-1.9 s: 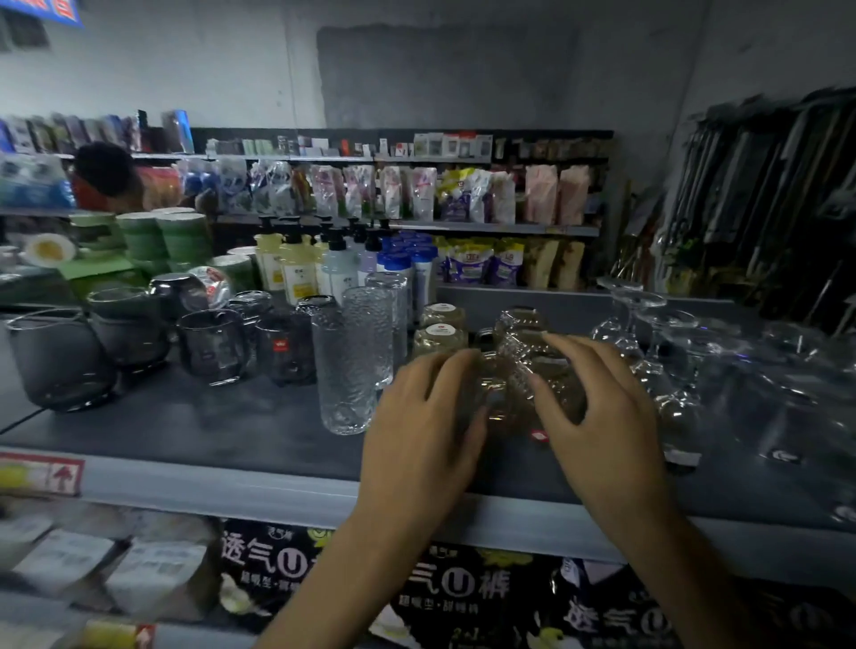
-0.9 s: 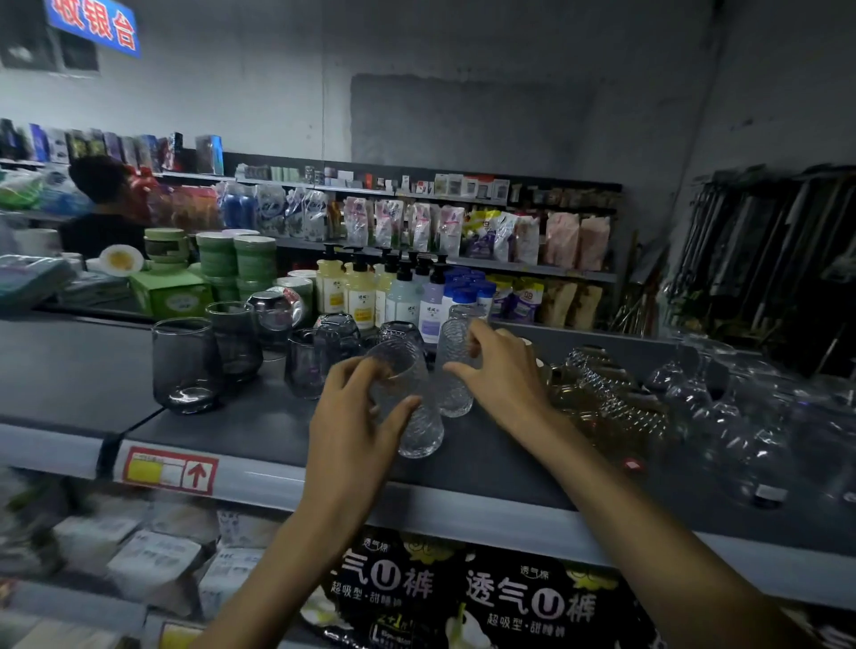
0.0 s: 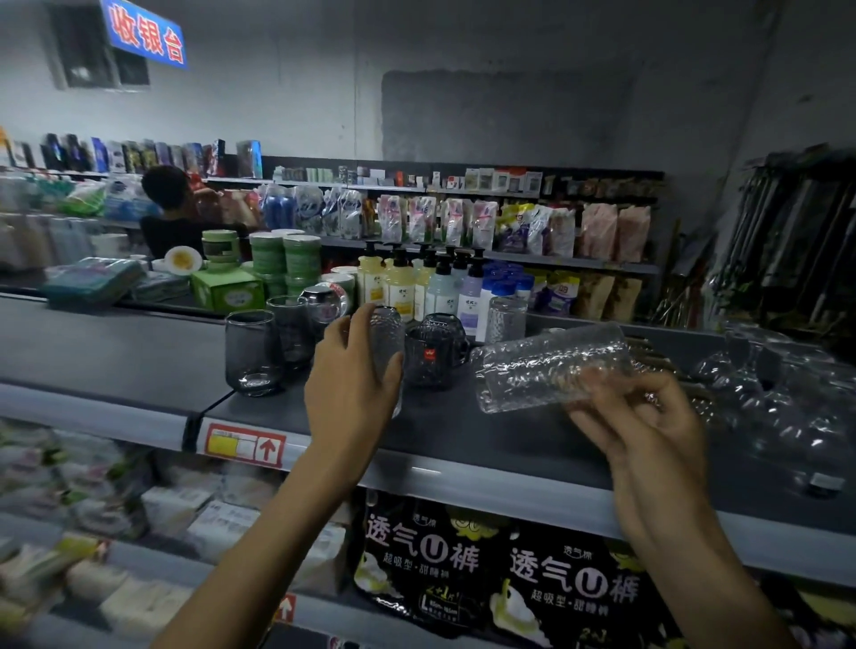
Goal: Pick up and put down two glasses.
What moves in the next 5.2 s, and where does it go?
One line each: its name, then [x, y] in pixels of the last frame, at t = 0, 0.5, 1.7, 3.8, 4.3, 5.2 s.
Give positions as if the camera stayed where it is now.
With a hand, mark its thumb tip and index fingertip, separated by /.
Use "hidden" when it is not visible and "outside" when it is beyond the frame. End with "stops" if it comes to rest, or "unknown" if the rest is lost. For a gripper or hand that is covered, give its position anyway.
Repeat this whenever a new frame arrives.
tall clear textured glass: [551, 368] [559, 401] [498, 364] [506, 341] stops
left hand: [402, 353]/[374, 304] [581, 431]/[530, 364] [515, 360]/[480, 334] [497, 351]/[489, 328] [512, 344]/[491, 307] [512, 350]/[491, 320]
right hand: [599, 384]/[614, 389] [617, 418]/[568, 406] [505, 380]/[514, 372] [537, 344]/[542, 323] [512, 319]/[523, 296] [510, 324]/[520, 302]

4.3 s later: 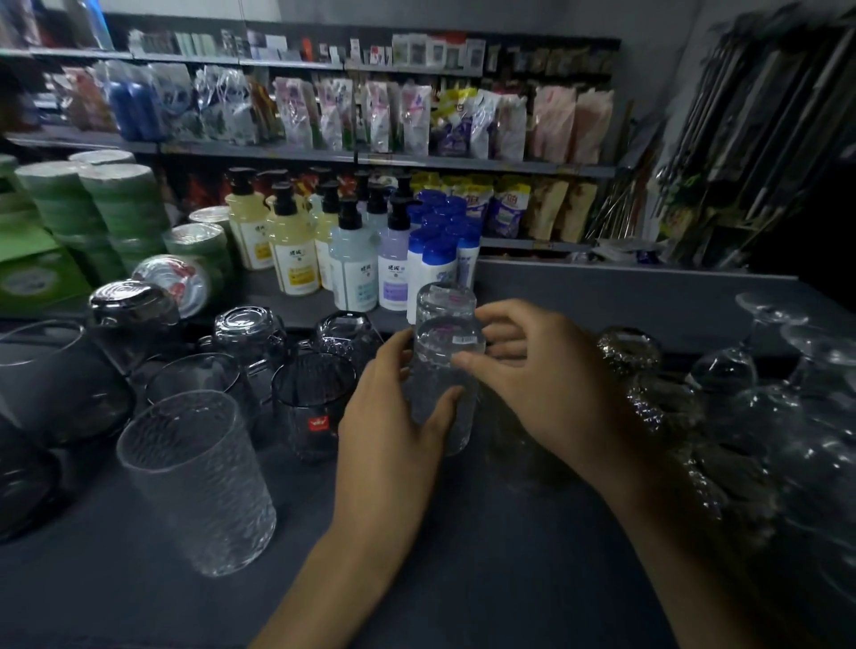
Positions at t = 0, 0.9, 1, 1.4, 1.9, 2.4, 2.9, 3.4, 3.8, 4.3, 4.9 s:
tall clear textured glass: [201, 483] [201, 483] [201, 483] [201, 483] [201, 483] [201, 483] [201, 483] [213, 489] [196, 498] outside [472, 540]
left hand: [457, 394]/[419, 329] [457, 401]/[420, 348] [453, 401]/[419, 345] [466, 411]/[421, 350] [460, 407]/[419, 359] [457, 407]/[415, 359] [354, 511]/[354, 447] [177, 532]/[162, 460] [156, 574]/[86, 568] outside outside/[436, 574]
right hand: [455, 356]/[472, 304] [451, 359]/[466, 310] [447, 361]/[466, 312] [444, 370]/[464, 309] [447, 369]/[464, 310] [447, 378]/[467, 318] [396, 426]/[405, 348] [170, 602]/[230, 505] [196, 585]/[221, 520] outside [484, 626]/[556, 465]

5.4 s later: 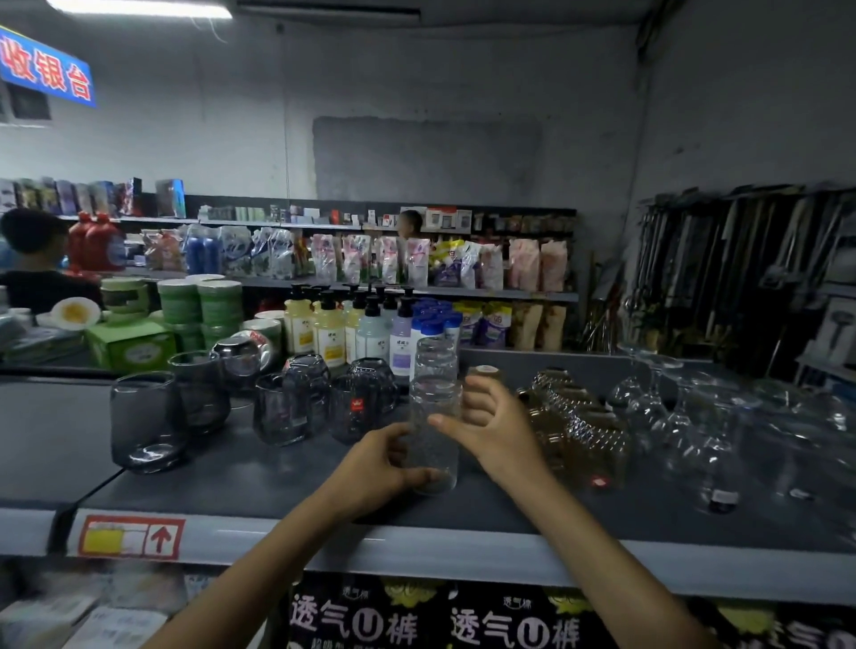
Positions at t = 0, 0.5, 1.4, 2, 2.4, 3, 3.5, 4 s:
tall clear textured glass: [435, 435] [435, 425] [435, 415] [434, 416] [433, 416] [433, 416] [435, 415] [434, 405]
left hand: [452, 480]/[423, 430] [434, 457]/[410, 425] [436, 438]/[414, 411] [433, 412]/[415, 376] [427, 390]/[417, 355] [428, 401]/[415, 367] [427, 417]/[418, 387] [334, 414]/[334, 372]
right hand: [430, 426]/[458, 383] [434, 415]/[446, 409] [434, 411]/[449, 400] [443, 398]/[451, 377] [447, 385]/[459, 357] [441, 396]/[455, 371] [447, 401]/[459, 369] [360, 417]/[368, 374]

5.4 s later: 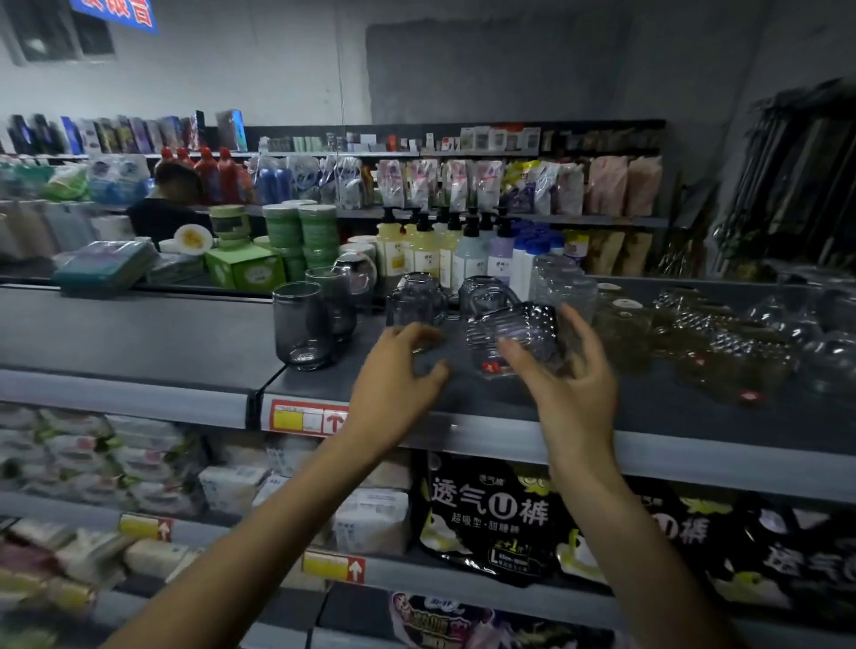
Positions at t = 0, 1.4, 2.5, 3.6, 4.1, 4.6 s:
dark studded glass mug with red sticker: [514, 340] [472, 332] [475, 313] [481, 315] stops
smooth smoky glass mug: [412, 321] [381, 315] stops
left hand: [441, 365]/[443, 340] [436, 347]/[431, 321] [473, 316]/[461, 294] [474, 323]/[460, 297] [474, 321]/[458, 298] [474, 314]/[457, 296]
right hand: [501, 339]/[554, 302] [441, 342]/[491, 306] [481, 319]/[500, 297] [492, 332]/[509, 299] [491, 330]/[506, 297] [496, 325]/[507, 295]

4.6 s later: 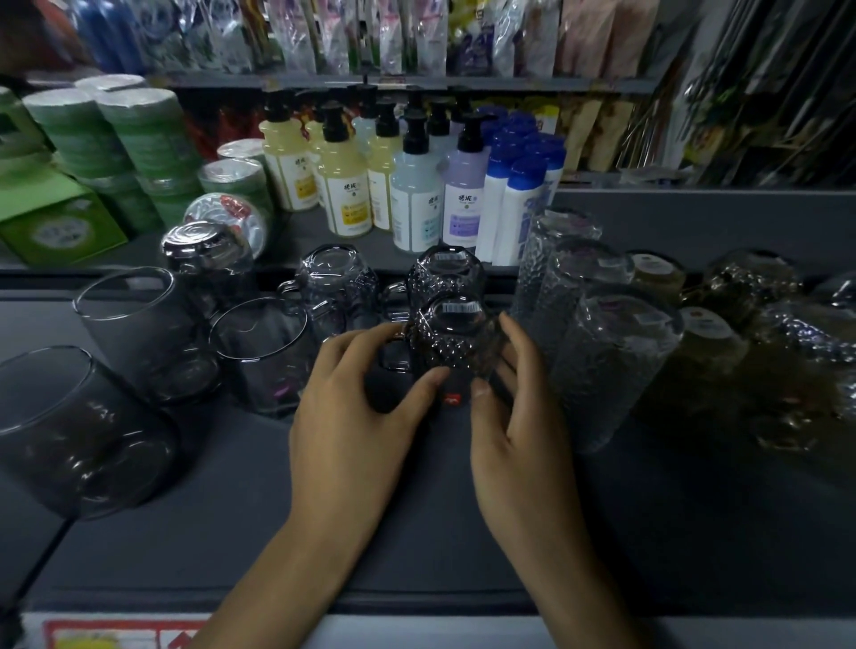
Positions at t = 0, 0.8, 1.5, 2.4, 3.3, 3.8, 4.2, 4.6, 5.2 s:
smooth smoky glass mug: [263, 355] [263, 355] [254, 355] [274, 419] [326, 417] [320, 410] [299, 369] [301, 350] [315, 341]
left hand: [441, 370]/[406, 321] [441, 374]/[410, 322] [294, 400]/[258, 319] [233, 534]/[252, 511] [279, 479]/[227, 407] [303, 467]/[263, 395] [292, 401]/[238, 340] [305, 378]/[269, 327] [307, 384]/[265, 325]
right hand: [482, 383]/[498, 313] [487, 381]/[498, 317] [317, 399]/[300, 319] [258, 547]/[300, 409] [257, 502]/[329, 357] [331, 428]/[333, 379] [301, 384]/[330, 344] [299, 351]/[334, 323] [334, 364]/[354, 315]

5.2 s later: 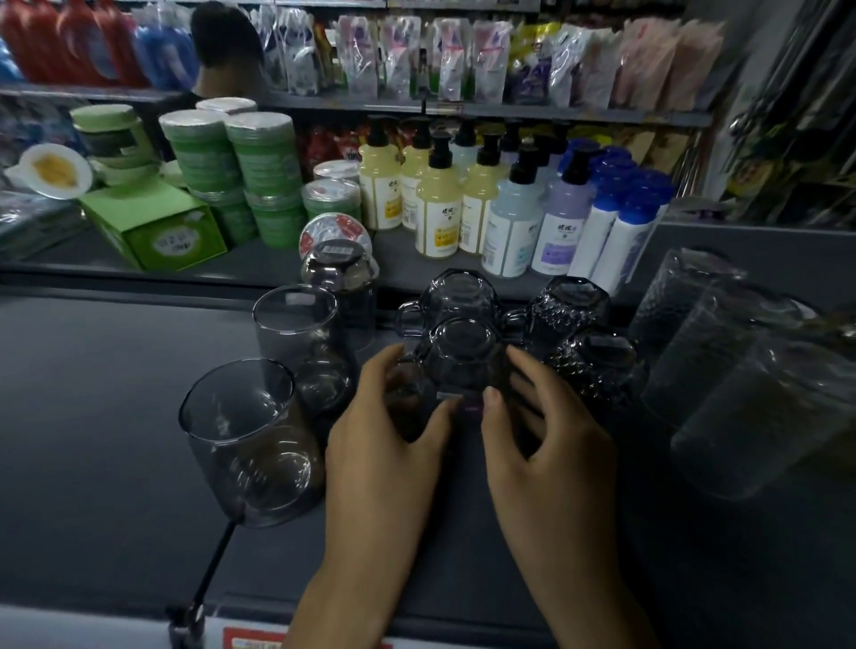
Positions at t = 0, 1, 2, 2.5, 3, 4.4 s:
smooth smoky glass mug: [463, 365] [460, 364] [449, 400] stops
smoky rounded glass tumbler: [253, 442] [253, 442] [253, 442] [237, 460] outside outside
smoky rounded glass tumbler: [305, 345] [305, 345] [305, 345] [308, 352] [189, 393] [268, 417]
left hand: [454, 408]/[417, 347] [476, 407]/[435, 333] [315, 527]/[287, 440] [262, 469]/[227, 462] [29, 391]/outside [261, 482]/[256, 357]
right hand: [497, 392]/[509, 344] [497, 409]/[494, 334] [398, 420]/[407, 344] [297, 361]/[303, 353] [211, 417]/[210, 420] [220, 504]/[275, 429]

